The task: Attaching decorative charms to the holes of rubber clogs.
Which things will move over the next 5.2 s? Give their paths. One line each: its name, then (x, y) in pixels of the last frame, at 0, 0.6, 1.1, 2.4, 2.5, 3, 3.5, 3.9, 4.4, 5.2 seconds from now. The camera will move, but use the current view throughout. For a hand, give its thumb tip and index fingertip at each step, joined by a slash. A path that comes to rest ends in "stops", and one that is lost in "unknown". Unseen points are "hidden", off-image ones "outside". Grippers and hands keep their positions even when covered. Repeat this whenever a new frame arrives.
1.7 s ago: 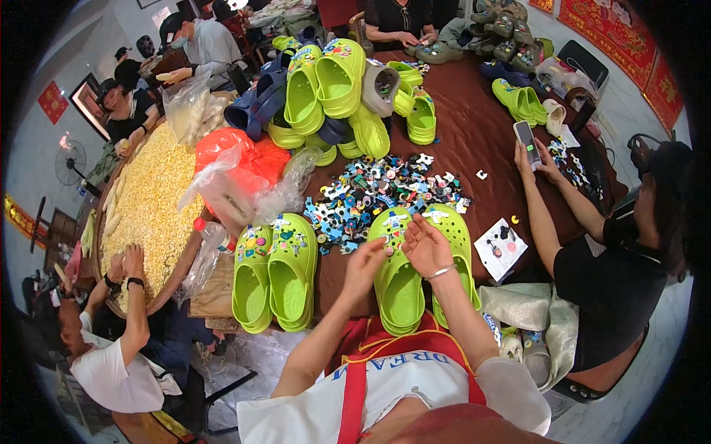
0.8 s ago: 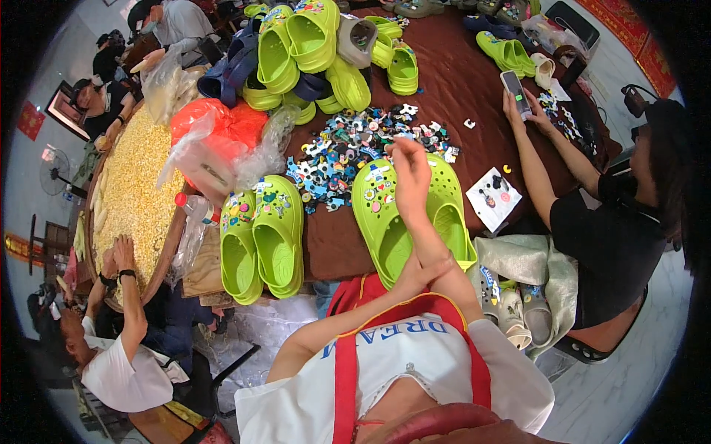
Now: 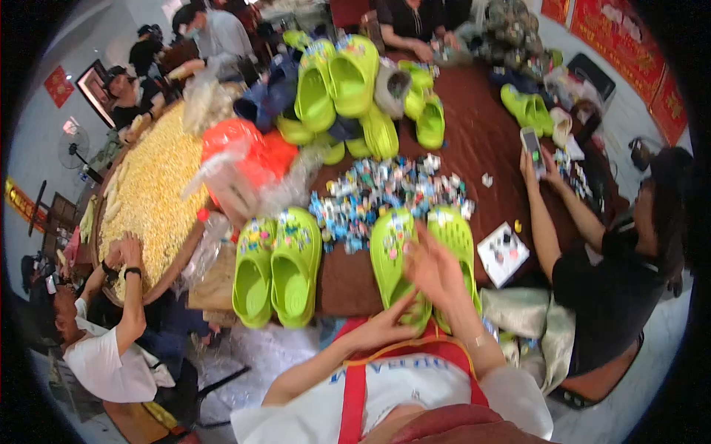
lime green clog with few charms: (458, 261) (458, 261) (458, 261) (451, 261) (452, 261) (442, 256) (445, 248) (444, 248) (443, 252) (445, 254)
left hand: (415, 334)/(417, 289) (288, 330)/(334, 292) (256, 344)/(321, 277) (385, 291)/(362, 266) (393, 290)/(366, 263) (374, 257)/(370, 245) (364, 213)/(368, 206) (372, 198)/(368, 192) (351, 190)/(349, 188) (359, 203)/(356, 196)
right hand: (437, 237)/(419, 224) (485, 295)/(421, 280) (592, 285)/(544, 198) (465, 279)/(473, 241) (463, 272)/(473, 245) (450, 259)/(462, 236) (414, 272)/(415, 248) (412, 271)/(413, 249) (416, 266)/(414, 251) (395, 288)/(393, 281)

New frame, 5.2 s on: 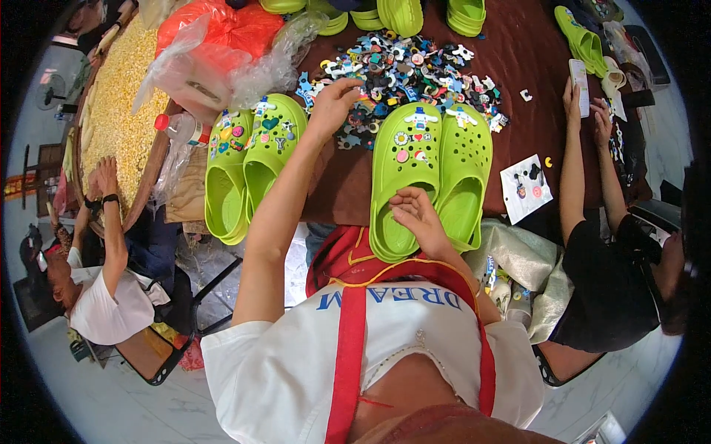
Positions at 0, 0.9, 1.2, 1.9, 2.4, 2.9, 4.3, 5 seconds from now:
lime green clog with many charms: (404, 179) (403, 180) (401, 183) (405, 185) (397, 189) (383, 205) stops
lime green clog with few charms: (463, 176) (463, 176) (463, 176) (463, 176) (463, 176) (457, 182) (449, 185) (443, 184)
left hand: (359, 92)/(356, 82) (351, 88)/(349, 82) (343, 93)/(346, 82) (366, 104)/(357, 98) (351, 97)/(346, 97) (361, 121)/(358, 112) (347, 84)/(349, 72) (382, 93)/(376, 81)
right hand: (395, 210)/(394, 197) (408, 205)/(402, 190) (408, 199)/(403, 177) (415, 194)/(406, 176) (411, 186)/(393, 174) (481, 202)/(481, 184) (419, 208)/(443, 169) (462, 197)/(470, 178)

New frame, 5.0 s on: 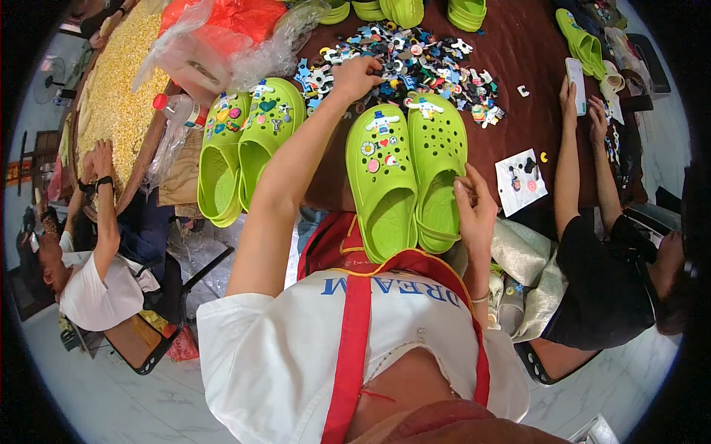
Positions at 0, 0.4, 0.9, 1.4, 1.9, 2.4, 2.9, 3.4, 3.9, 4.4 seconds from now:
lime green clog with few charms: (439, 172) (439, 172) (437, 167) (429, 162) (428, 165) (425, 164) (424, 164) (423, 164) (445, 170) (447, 170)
left hand: (381, 81)/(376, 70) (370, 73)/(364, 66) (355, 84)/(351, 68) (356, 82)/(357, 65) (349, 89)/(351, 81) (364, 66)/(359, 62) (354, 58)/(363, 58) (357, 91)/(356, 88) (373, 111)/(373, 108) (355, 91)/(351, 85)
right hand: (458, 185)/(466, 167) (452, 184)/(458, 166) (437, 185)/(446, 161) (409, 189)/(431, 153) (403, 202)/(419, 175) (419, 185)/(426, 166) (449, 165)/(430, 163) (452, 171)/(431, 167) (452, 167)/(441, 160) (444, 175)/(437, 161)

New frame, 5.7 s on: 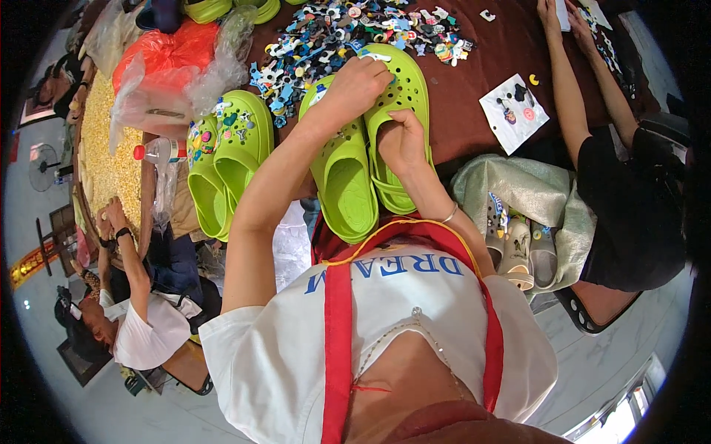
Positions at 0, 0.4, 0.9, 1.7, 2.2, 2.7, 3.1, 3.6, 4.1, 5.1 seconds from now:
small yellow charm: hidden hidden hidden hidden hidden hidden hidden (322, 47) (292, 107) (303, 109)
left hand: (379, 87)/(384, 81) (385, 103)/(387, 96) (396, 89)/(393, 86) (299, 79)/(299, 68) (327, 65)/(336, 51) (310, 51)/(311, 50) (340, 61)/(344, 49) (321, 53)/(318, 51) (293, 112)/(293, 106) (306, 114)/(304, 109)
right hand: (390, 109)/(380, 92) (398, 118)/(385, 100) (402, 108)/(385, 92) (367, 136)/(368, 116) (356, 154)/(366, 118) (363, 138)/(368, 119) (364, 139)/(367, 125) (365, 139)/(367, 123) (367, 130)/(372, 111) (371, 127)/(371, 114)

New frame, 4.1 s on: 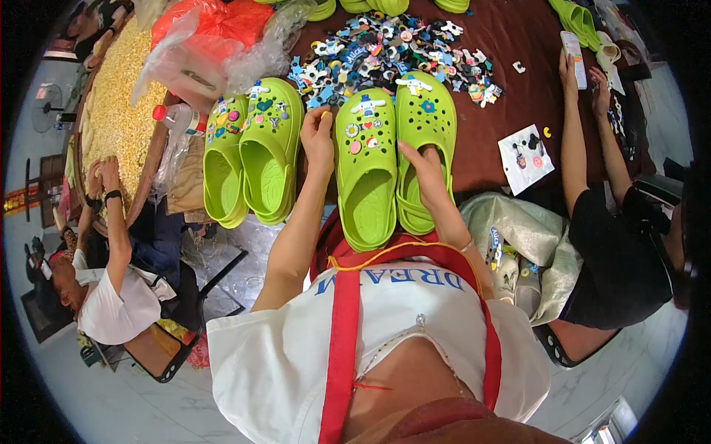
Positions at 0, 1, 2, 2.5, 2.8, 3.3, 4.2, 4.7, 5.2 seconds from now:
small yellow charm: (328, 108) (336, 113) (337, 112) hidden hidden hidden (269, 72) (135, 157) (284, 101)
left hand: (328, 112)/(328, 107) (339, 118)/(337, 113) (340, 115)/(339, 108) (340, 115)/(339, 110) (340, 115)/(340, 110) (341, 117)/(341, 111) (264, 74)/(261, 60) (126, 165)/(116, 138) (268, 102)/(276, 84)
right hand: (401, 145)/(404, 130) (403, 144)/(403, 132) (413, 125)/(403, 117) (411, 130)/(402, 125) (411, 131)/(403, 124) (412, 132)/(403, 121) (411, 128)/(395, 118) stops

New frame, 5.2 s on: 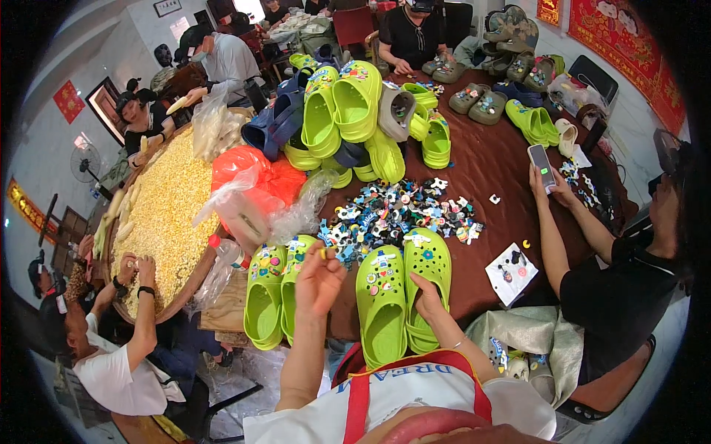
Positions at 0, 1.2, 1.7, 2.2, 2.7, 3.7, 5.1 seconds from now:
small yellow charm: (323, 253) hidden hidden (388, 258) (403, 255) hidden hidden
left hand: (313, 253)/(318, 240) (380, 270)/(386, 265) (397, 276)/(397, 268) (390, 263)/(389, 255) (403, 260)/(402, 253) (409, 268)/(412, 263) (407, 279)/(428, 258)
right hand: (411, 274)/(401, 268) (414, 273)/(406, 268) (416, 279)/(409, 273) (415, 281)/(411, 268) (415, 283)/(413, 269) (414, 290)/(411, 281) (414, 286)/(409, 270)

